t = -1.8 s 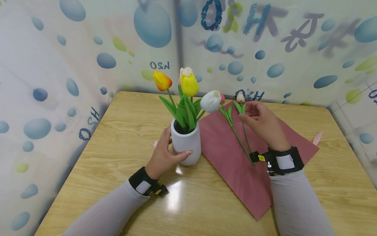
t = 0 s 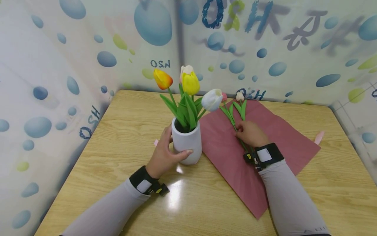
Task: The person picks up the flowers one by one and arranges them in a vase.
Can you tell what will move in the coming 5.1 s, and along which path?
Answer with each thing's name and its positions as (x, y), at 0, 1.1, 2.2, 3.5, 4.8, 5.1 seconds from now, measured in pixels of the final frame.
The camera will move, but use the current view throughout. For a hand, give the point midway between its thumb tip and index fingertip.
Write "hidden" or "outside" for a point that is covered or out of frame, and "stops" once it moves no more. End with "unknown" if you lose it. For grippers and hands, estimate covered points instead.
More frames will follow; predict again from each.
pink tulip: (233, 123) (233, 120) (249, 99) (274, 91) stops
right hand: (233, 132) (232, 127) (242, 111) (259, 101) (258, 99) (252, 100)

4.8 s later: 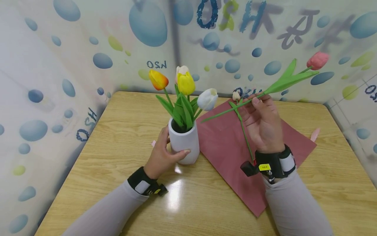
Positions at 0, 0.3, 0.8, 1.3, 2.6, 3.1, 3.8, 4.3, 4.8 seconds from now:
pink tulip: (272, 89) (270, 91) (268, 88) (256, 82) (204, 97) (216, 103) (199, 108) (192, 123) (187, 124)
right hand: (253, 97) (247, 99) (239, 100) (222, 101) (189, 120) (189, 119) (184, 126) (182, 129) (187, 128)

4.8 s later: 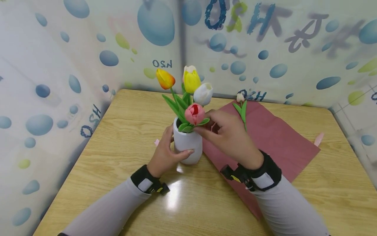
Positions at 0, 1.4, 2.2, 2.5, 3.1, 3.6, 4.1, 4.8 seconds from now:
pink tulip: (192, 124) (183, 119) (191, 120) stops
right hand: (193, 128) (189, 133) (247, 107) (250, 108) (245, 122) (242, 129) (243, 132) (244, 132)

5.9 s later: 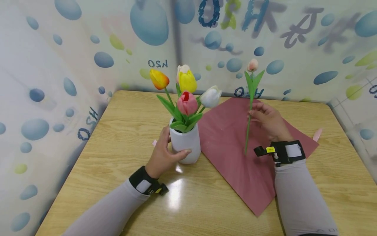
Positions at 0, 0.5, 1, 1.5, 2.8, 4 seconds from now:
pale peach tulip: (252, 98) (268, 90) (269, 90) (272, 90) (278, 88) (242, 84)
right hand: (246, 109) (256, 104) (258, 102) (258, 99) (258, 94) (212, 102)

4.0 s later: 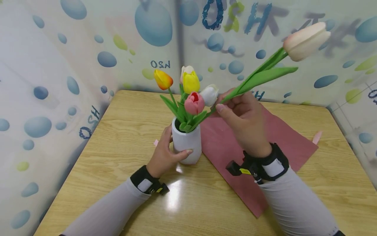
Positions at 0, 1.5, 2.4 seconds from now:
pale peach tulip: (247, 85) (210, 120) (199, 122)
right hand: (216, 103) (191, 125) (193, 130)

